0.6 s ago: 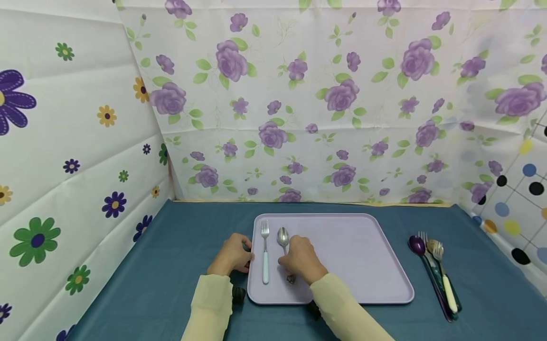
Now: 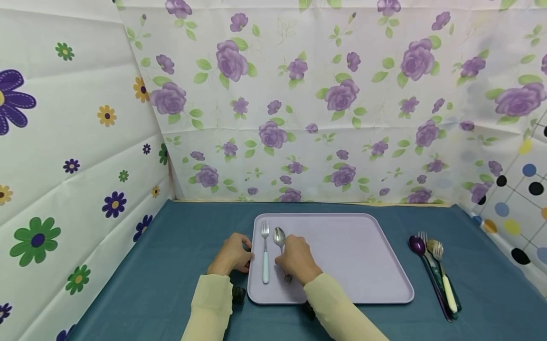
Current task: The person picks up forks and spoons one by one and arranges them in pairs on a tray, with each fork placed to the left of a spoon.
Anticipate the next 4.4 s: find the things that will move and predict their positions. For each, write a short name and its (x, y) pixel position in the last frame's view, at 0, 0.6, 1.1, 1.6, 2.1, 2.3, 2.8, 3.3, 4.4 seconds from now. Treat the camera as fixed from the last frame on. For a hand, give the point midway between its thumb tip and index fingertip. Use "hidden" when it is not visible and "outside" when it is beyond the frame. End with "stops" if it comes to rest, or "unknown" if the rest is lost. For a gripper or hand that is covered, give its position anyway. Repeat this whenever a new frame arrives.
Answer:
right hand: (279, 257) (279, 258) (279, 261) (278, 262) (275, 257) (275, 257) (275, 255) (274, 257) (260, 263)

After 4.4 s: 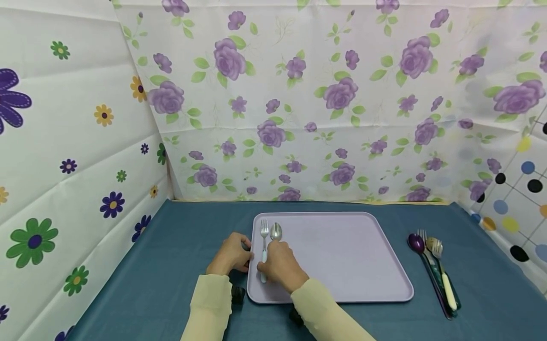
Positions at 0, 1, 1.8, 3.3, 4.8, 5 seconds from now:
right hand: (260, 263) (274, 258) (273, 260) (275, 259) (338, 257) (345, 257)

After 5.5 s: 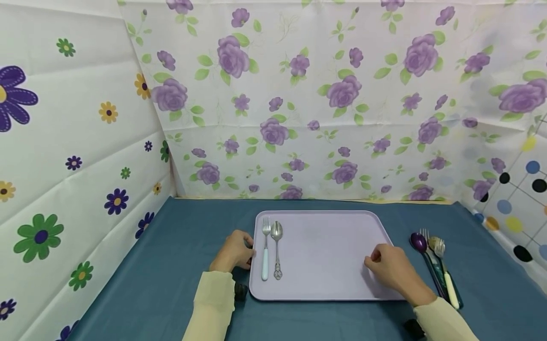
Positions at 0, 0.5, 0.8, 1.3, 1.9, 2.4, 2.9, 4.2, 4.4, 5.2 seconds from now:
fork with cream handle: (448, 275) (448, 275) (448, 275) (448, 275) (445, 274) (448, 276) (451, 278) (445, 271) (441, 269) (423, 264)
right hand: (363, 259) (384, 262) (394, 264) (415, 267) (438, 275) (440, 283) (442, 282) (437, 276) (433, 276) (416, 272)

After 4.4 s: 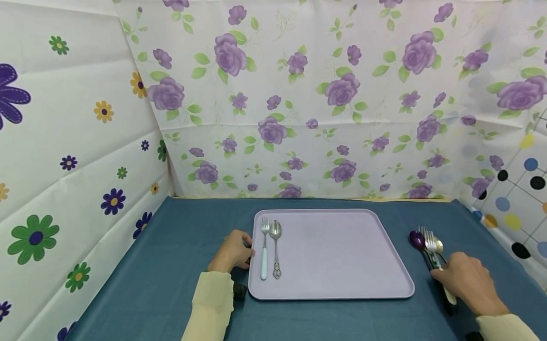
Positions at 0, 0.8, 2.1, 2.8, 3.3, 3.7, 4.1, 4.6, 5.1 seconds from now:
fork with cream handle: (441, 269) (423, 264) (400, 256) (394, 252) (384, 252) (379, 252) (371, 251) (364, 249) (357, 247)
right hand: (432, 275) (415, 270) (393, 265) (385, 262) (377, 260) (372, 261) (365, 260) (358, 256) (350, 254)

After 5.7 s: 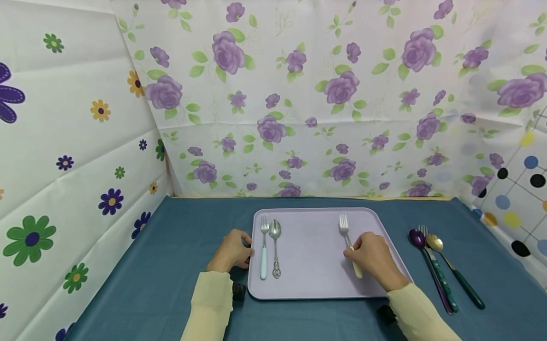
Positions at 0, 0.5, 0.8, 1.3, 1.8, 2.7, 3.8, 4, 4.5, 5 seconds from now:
fork with cream handle: (350, 246) (344, 246) (342, 245) (336, 246) (330, 248) (321, 247) (317, 247) stops
right hand: (344, 251) (339, 251) (337, 251) (331, 251) (326, 250) (317, 251) (314, 252) stops

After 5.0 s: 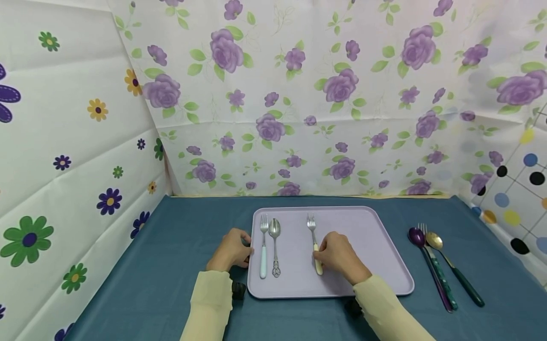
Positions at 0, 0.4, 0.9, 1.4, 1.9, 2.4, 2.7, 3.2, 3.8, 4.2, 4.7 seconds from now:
right hand: (313, 254) (312, 255) (312, 255) (322, 255) (337, 253) (353, 256) (363, 258) (382, 261) (402, 260) (423, 264) (443, 271)

